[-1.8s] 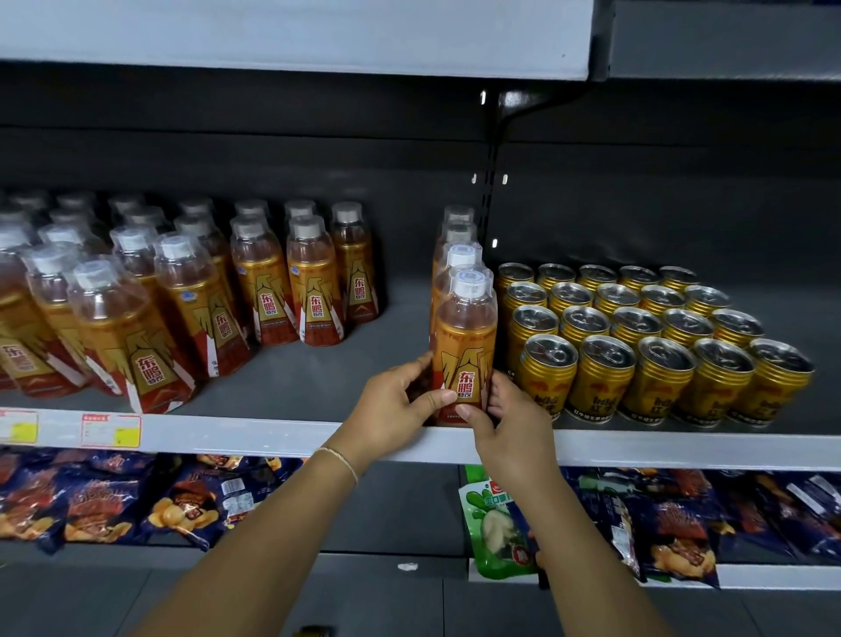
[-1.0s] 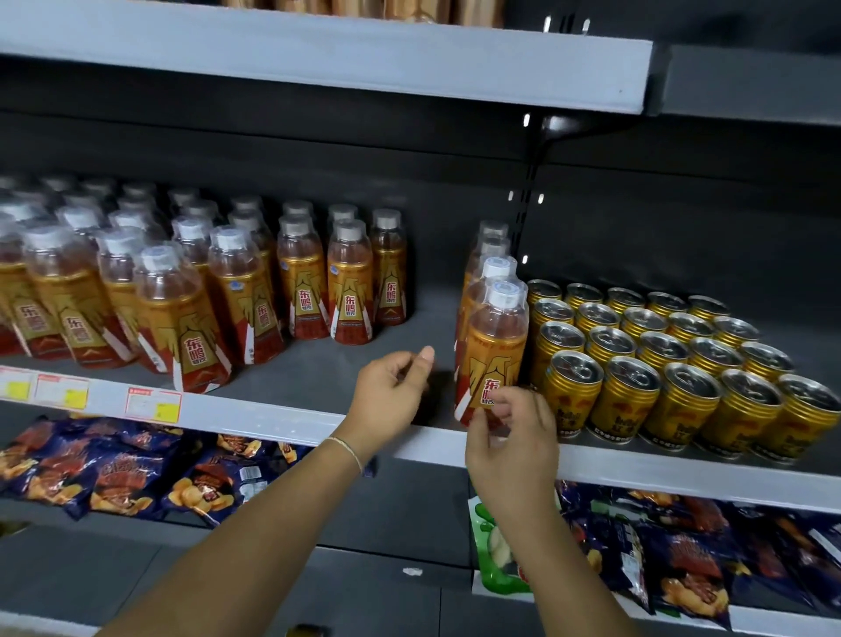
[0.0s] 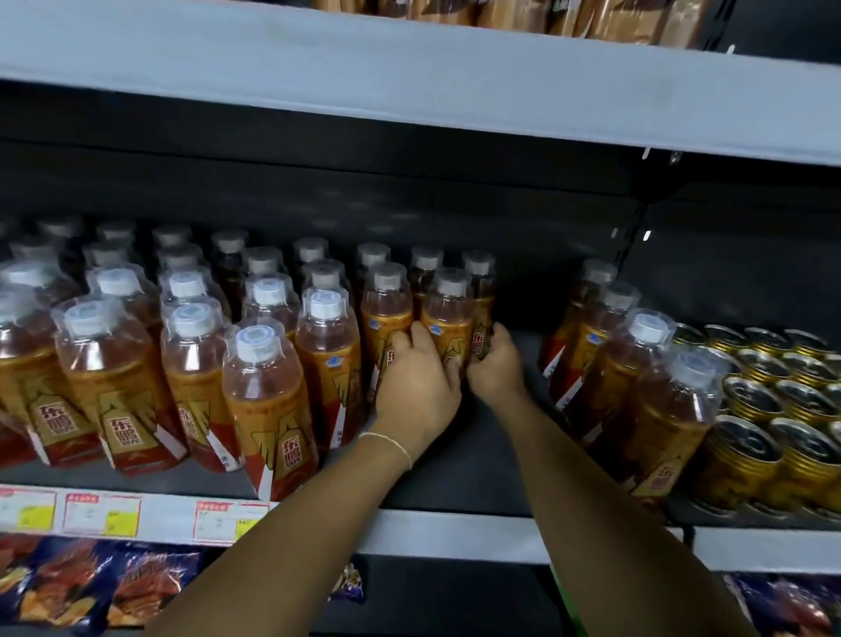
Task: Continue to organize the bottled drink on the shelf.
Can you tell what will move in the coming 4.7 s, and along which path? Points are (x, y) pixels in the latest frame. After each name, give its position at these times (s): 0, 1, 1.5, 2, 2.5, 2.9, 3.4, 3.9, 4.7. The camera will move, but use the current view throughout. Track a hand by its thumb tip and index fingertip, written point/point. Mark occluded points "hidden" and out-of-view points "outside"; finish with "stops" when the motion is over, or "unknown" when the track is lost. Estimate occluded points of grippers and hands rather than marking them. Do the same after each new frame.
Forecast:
amber energy drink bottle: (480, 305) (493, 288) stops
amber energy drink bottle: (448, 322) (455, 336) (506, 341) (502, 339) (505, 340) (506, 340) (500, 332) stops
amber energy drink bottle: (271, 414) (271, 414) (271, 414) (271, 414) (271, 414) (271, 414) (271, 414) (272, 405) (402, 416)
left hand: (452, 353)/(417, 321) (425, 375)/(425, 392) (454, 379)/(471, 374) (451, 380)/(471, 362) (454, 384)/(469, 362) (451, 389)/(464, 366) (358, 433)/(382, 411) (238, 477)/(239, 480) (348, 482)/(378, 471)
right hand: (465, 356)/(475, 334) (462, 391)/(463, 362) (483, 388)/(511, 362) (479, 388)/(504, 362) (482, 389)/(508, 361) (484, 390)/(519, 362) (409, 417)/(411, 397) (260, 485)/(295, 445) (380, 467)/(420, 400)

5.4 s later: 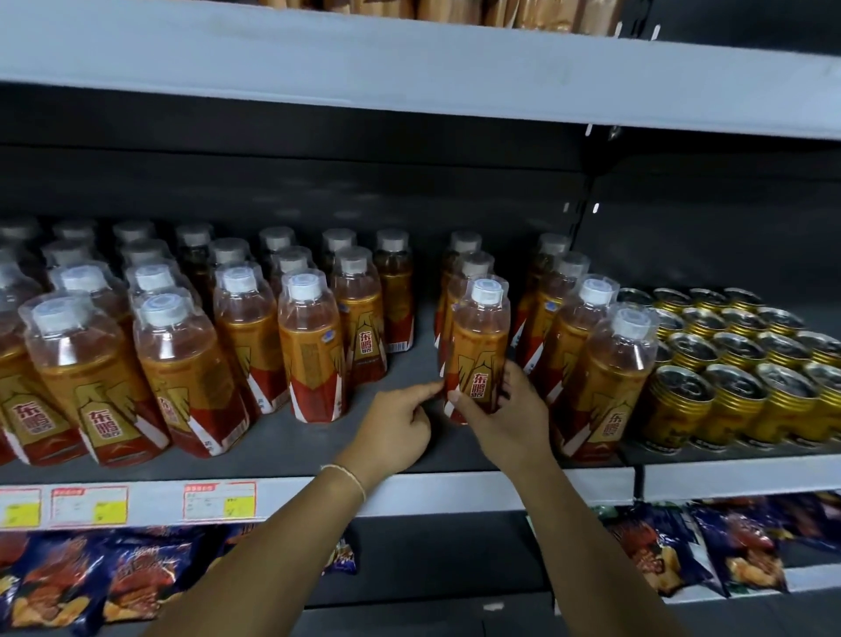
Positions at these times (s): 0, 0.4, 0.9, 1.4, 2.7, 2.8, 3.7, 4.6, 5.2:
amber energy drink bottle: (461, 296) (461, 296) (461, 296) (461, 296) (461, 296) (461, 296) (461, 296) (466, 272) (502, 273)
amber energy drink bottle: (477, 351) (475, 349) (475, 325) (475, 325) (475, 325) (475, 325) (475, 325) (470, 303) (508, 304)
amber energy drink bottle: (313, 348) (313, 348) (313, 348) (307, 352) (481, 387) (487, 385) (491, 385) (482, 388) (518, 386)
left hand: (418, 413)/(447, 381) (418, 414)/(440, 374) (305, 417)/(318, 370) (267, 419)/(268, 374) (416, 448)/(456, 402) (426, 447)/(459, 399) (436, 332)/(432, 325) (444, 312)/(454, 326) (471, 311)/(515, 317)
right hand: (450, 393)/(487, 357) (452, 391)/(493, 359) (396, 414)/(405, 417) (323, 409)/(346, 355) (442, 451)/(490, 407) (451, 446)/(496, 402) (464, 447)/(504, 393) (466, 448)/(504, 425) (498, 443)/(535, 414)

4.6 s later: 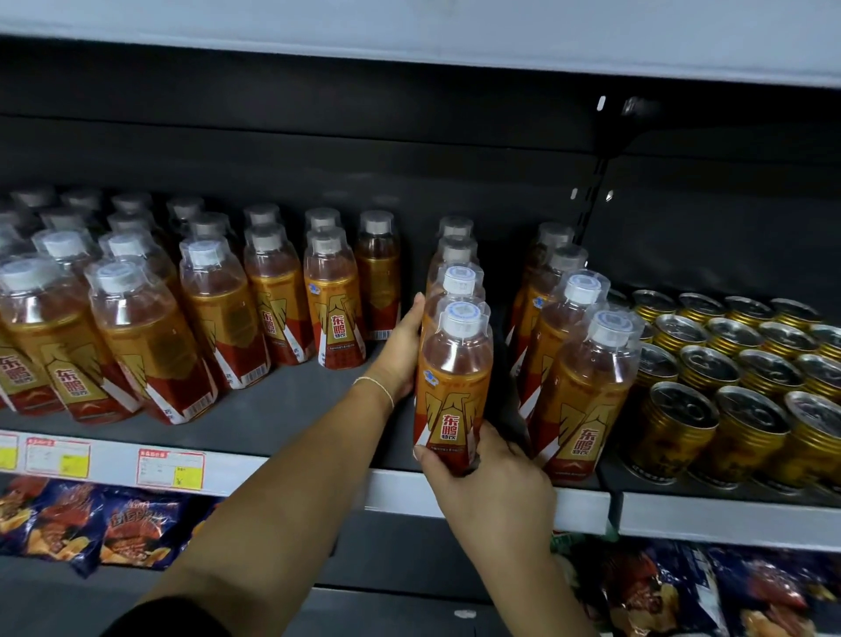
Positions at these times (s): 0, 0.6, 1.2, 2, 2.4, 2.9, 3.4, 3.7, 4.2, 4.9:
amber energy drink bottle: (451, 260) (484, 263) (488, 262) (485, 276) stops
amber energy drink bottle: (449, 294) (485, 297) (487, 294) (488, 312) stops
amber energy drink bottle: (453, 386) (490, 388) (495, 387) (501, 390) stops
left hand: (426, 302)/(443, 318) (455, 303)/(498, 313) (458, 303)/(485, 319) (463, 367)/(489, 369) (463, 366)/(494, 369) (450, 371)/(467, 364) (490, 393)/(490, 384) (489, 393)/(487, 382) (525, 433)/(479, 378) (520, 439)/(481, 382)
right hand: (418, 448)/(471, 428) (454, 446)/(507, 421) (461, 465)/(516, 442) (467, 478)/(516, 454) (470, 476)/(516, 451) (477, 478)/(514, 452) (483, 462)/(509, 443) (485, 463)/(508, 445) (543, 466)/(573, 468) (538, 469)/(549, 468)

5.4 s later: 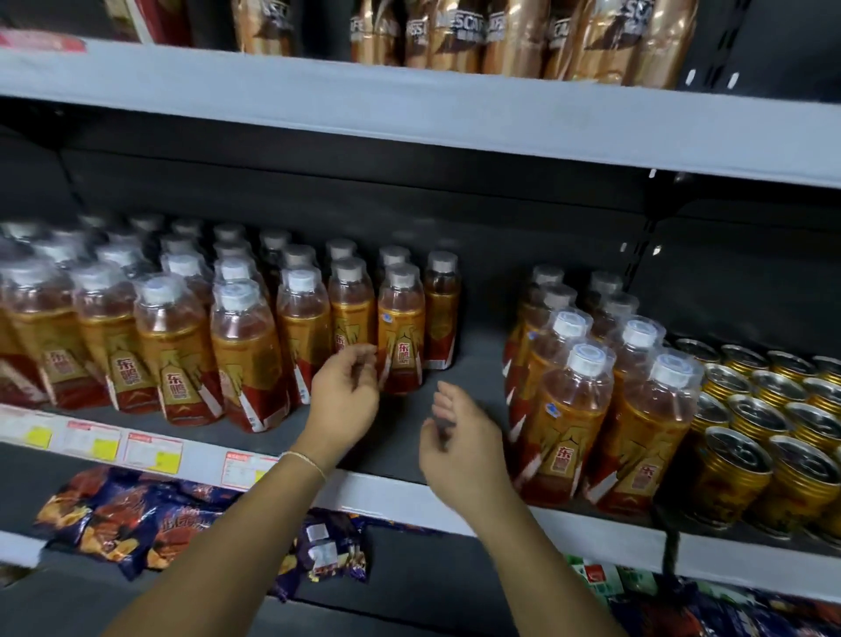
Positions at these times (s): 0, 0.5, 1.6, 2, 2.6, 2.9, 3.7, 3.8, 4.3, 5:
amber energy drink bottle: (440, 310) (440, 310) (455, 314) (455, 308) (457, 278) stops
amber energy drink bottle: (401, 328) (402, 333) (402, 332) (401, 332) (402, 331) (434, 341) (457, 342) stops
left hand: (366, 368)/(375, 351) (381, 360)/(375, 352) (390, 368)/(376, 346) (386, 369)/(375, 339) (382, 365)/(375, 339) (395, 374)/(405, 351) (421, 376)/(438, 346) (423, 372)/(432, 335) (423, 378)/(442, 342) (418, 373)/(439, 351)
right hand: (425, 423)/(434, 383) (435, 361)/(441, 348) (433, 359)/(465, 340) (432, 350)/(467, 338) (447, 371)/(453, 339) (414, 392)/(434, 364) (438, 384)/(471, 357) (439, 383)/(471, 357) (441, 382)/(470, 356) (446, 380)/(475, 353)

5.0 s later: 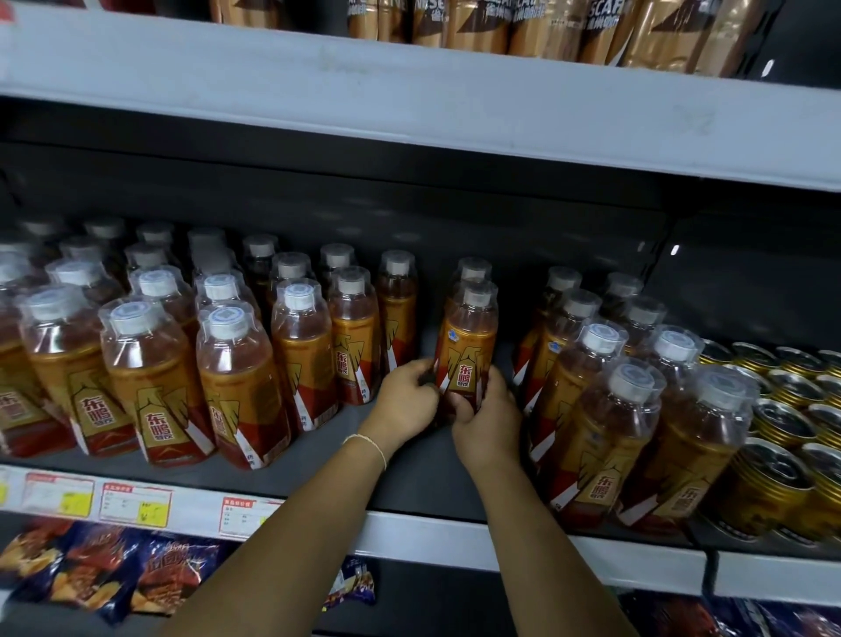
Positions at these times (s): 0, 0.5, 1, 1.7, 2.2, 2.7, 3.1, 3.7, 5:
amber energy drink bottle: (467, 349) (464, 331) stops
amber energy drink bottle: (243, 387) (243, 387) (243, 384) (416, 402) (475, 378) (473, 380) (469, 384) (448, 369) (448, 369)
amber energy drink bottle: (306, 357) (306, 357) (306, 357) (306, 357) (306, 357) (306, 357) (306, 357) (300, 348) (471, 427)
left hand: (429, 389)/(449, 363) (358, 404)/(382, 389) (224, 448)/(244, 424) (354, 432)/(378, 428) (413, 411)/(435, 409) (417, 430)/(436, 410) (346, 420)/(363, 391) (258, 421)/(247, 370) (413, 451)/(434, 451)
right hand: (458, 394)/(486, 363) (420, 405)/(425, 390) (241, 454)/(276, 412) (403, 454)/(429, 406) (440, 432)/(491, 389) (444, 431)/(502, 383) (443, 430)/(499, 399) (283, 409)/(326, 368) (439, 482)/(473, 435)

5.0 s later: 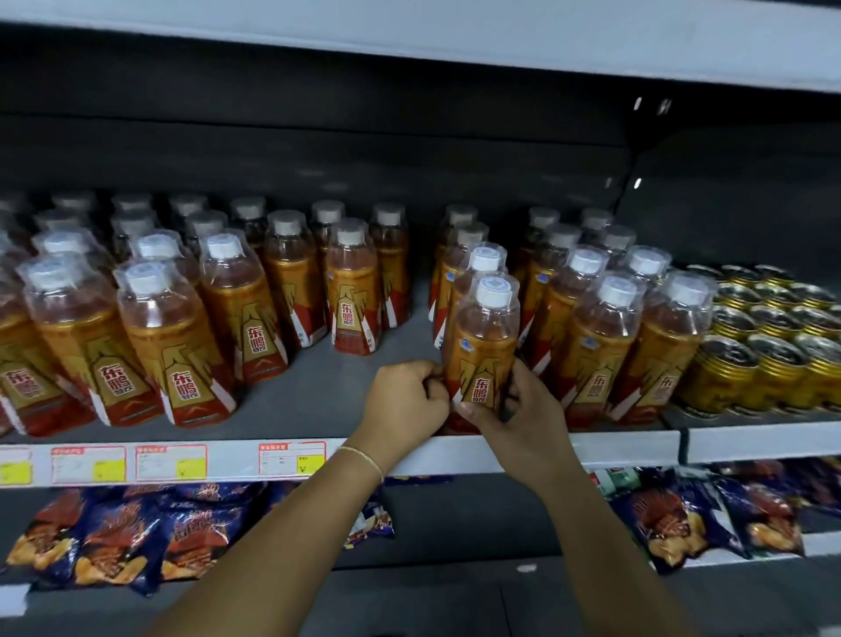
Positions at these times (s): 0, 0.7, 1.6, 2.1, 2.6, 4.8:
amber energy drink bottle: (452, 231) (452, 231) (452, 231) (454, 220) (453, 219) (491, 220)
amber energy drink bottle: (456, 263) (456, 263) (465, 244) (460, 243) (458, 243) (500, 241)
amber energy drink bottle: (470, 278) (470, 278) (480, 270) (474, 270) (470, 269) (520, 269)
amber energy drink bottle: (481, 352) (483, 348) (469, 351) (464, 355) (472, 356) (502, 355)
left hand: (431, 379)/(447, 380) (456, 369)/(453, 353) (444, 278)/(466, 304) (432, 298)/(425, 318) (437, 283)/(439, 300) (472, 287)/(485, 302)
right hand: (458, 402)/(482, 360) (464, 400)/(484, 358) (467, 397)/(488, 367) (456, 403)/(485, 384) (464, 404)/(494, 373) (488, 428)/(531, 398)

